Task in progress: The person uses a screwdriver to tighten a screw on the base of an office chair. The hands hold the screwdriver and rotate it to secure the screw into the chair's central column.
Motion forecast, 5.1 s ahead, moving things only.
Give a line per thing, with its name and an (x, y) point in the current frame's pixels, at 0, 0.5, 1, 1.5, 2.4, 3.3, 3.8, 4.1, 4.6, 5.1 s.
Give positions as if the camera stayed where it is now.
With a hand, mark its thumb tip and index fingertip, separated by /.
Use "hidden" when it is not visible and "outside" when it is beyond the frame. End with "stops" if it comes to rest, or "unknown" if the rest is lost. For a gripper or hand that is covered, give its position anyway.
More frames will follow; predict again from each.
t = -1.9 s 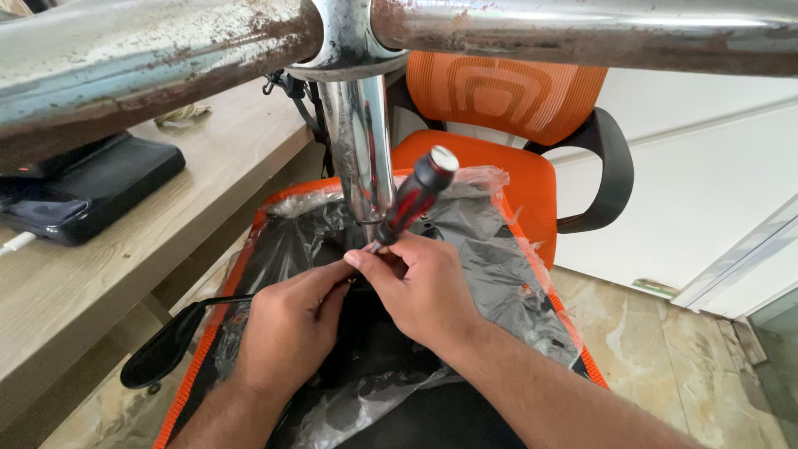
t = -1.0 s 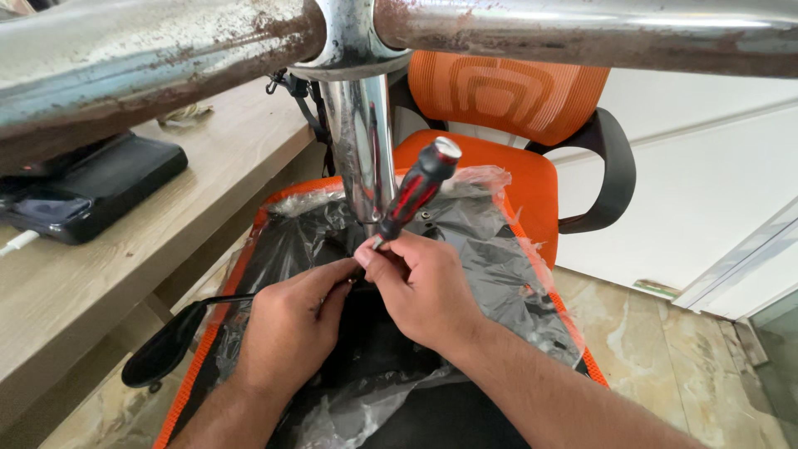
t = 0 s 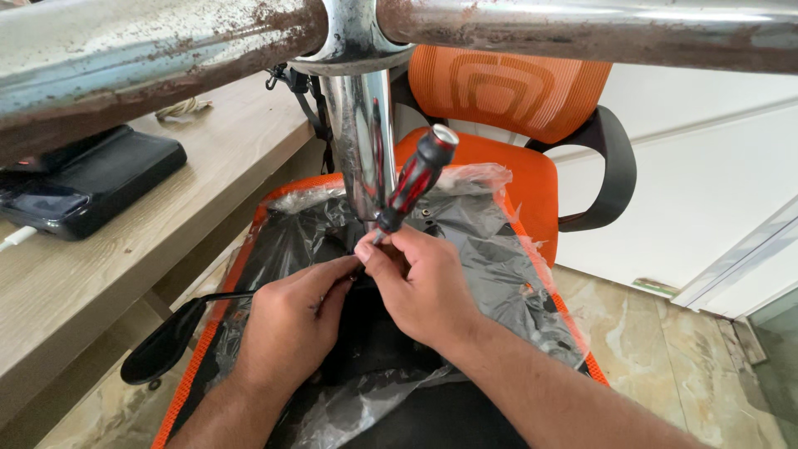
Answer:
red and black screwdriver: (411, 187) (409, 197) (419, 187) (411, 195) (425, 199) (411, 186) (428, 199) (418, 192) (421, 206) (418, 185)

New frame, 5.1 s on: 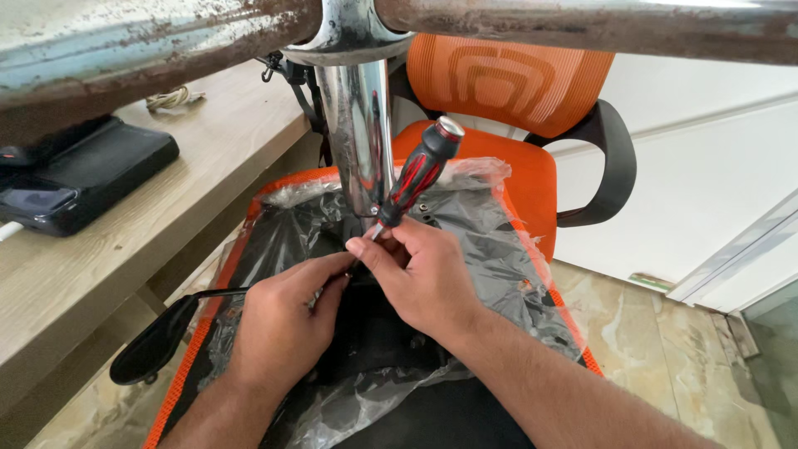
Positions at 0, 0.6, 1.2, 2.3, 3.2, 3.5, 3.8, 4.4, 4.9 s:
red and black screwdriver: (414, 180) (407, 192) (416, 198) (421, 194) (419, 196) (420, 203) (419, 191) (412, 184) (411, 191)

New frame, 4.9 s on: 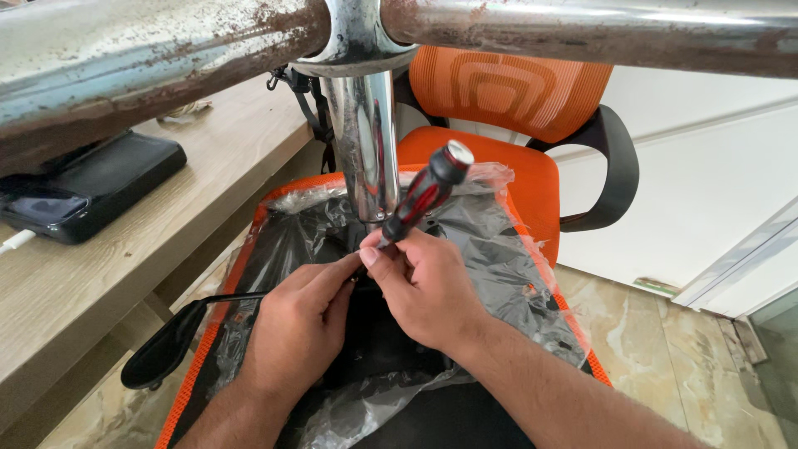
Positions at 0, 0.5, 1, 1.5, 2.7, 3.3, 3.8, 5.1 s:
red and black screwdriver: (420, 197) (409, 197) (413, 193) (417, 189) (427, 194) (436, 204) (423, 195) (430, 204)

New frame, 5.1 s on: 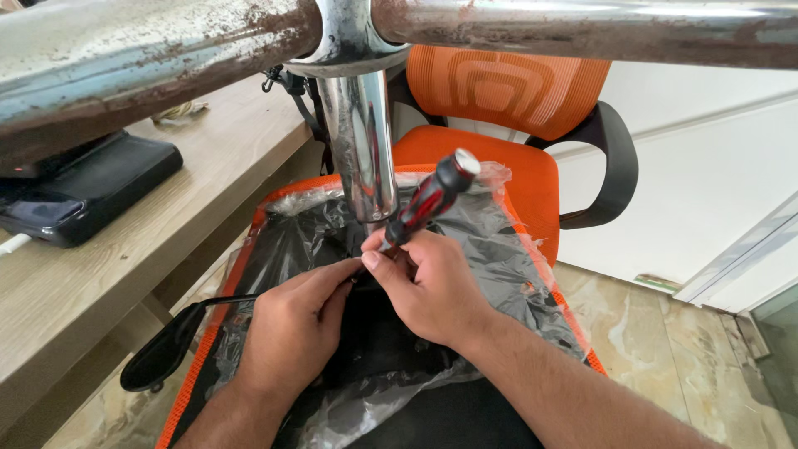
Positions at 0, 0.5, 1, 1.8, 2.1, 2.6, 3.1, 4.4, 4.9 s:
red and black screwdriver: (425, 203) (429, 223) (466, 214) (442, 207) (442, 209) (445, 217) (445, 222) (390, 230) (382, 226)
left hand: (348, 287)/(356, 259) (349, 284)/(356, 257) (341, 282)/(343, 256) (343, 283)/(341, 249) (338, 277)/(331, 248) (349, 291)/(351, 260) (345, 286)/(342, 257) (345, 291)/(345, 274) (345, 291)/(342, 272)
right hand: (368, 258)/(370, 255) (371, 253)/(376, 255) (396, 237)/(399, 253) (379, 250)/(387, 265) (379, 248)/(388, 263) (379, 250)/(389, 268) (379, 252)/(387, 269) (345, 266)/(360, 273) (342, 261)/(363, 273)

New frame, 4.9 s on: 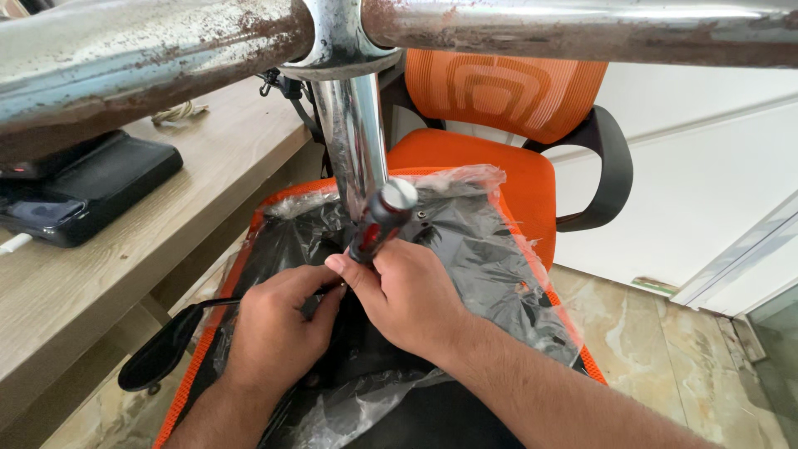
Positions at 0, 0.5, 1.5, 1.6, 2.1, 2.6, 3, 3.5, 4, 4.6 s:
red and black screwdriver: (375, 227) (323, 205) (337, 201) (332, 211) (348, 232) (370, 205) (356, 196) (368, 209) (388, 205) (378, 214)
right hand: (335, 262)/(357, 274) (317, 261)/(344, 267) (334, 260)/(348, 265) (334, 263)/(352, 267) (330, 268)/(350, 266) (339, 253)/(352, 251) (338, 254)/(350, 249) (344, 256)/(348, 255) (349, 256)/(362, 258) (347, 253)/(351, 260)

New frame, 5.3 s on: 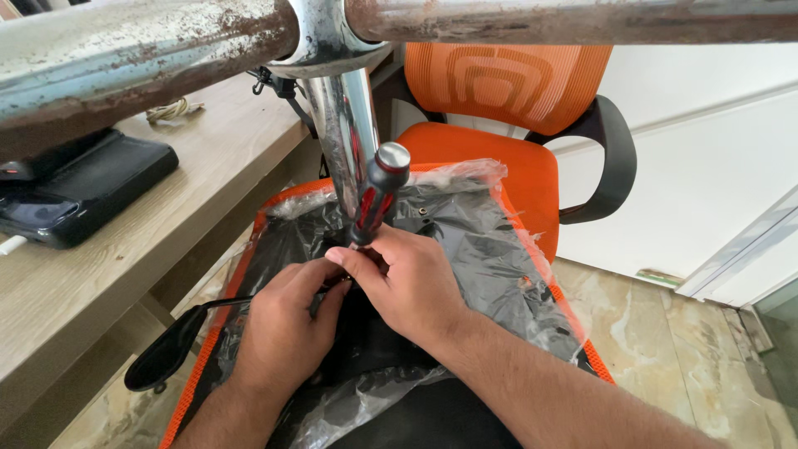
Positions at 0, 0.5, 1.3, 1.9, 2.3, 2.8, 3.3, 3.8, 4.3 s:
red and black screwdriver: (375, 202) (363, 193) (377, 220) (426, 212) (409, 188) (422, 224) (413, 212) (415, 212) (381, 190)
right hand: (339, 254)/(354, 255) (334, 252)/(350, 252) (337, 257)/(356, 266) (370, 236)/(377, 246) (366, 238)/(375, 249) (360, 246)/(372, 263) (355, 249)/(369, 265) (357, 247)/(369, 256) (340, 247)/(351, 252)

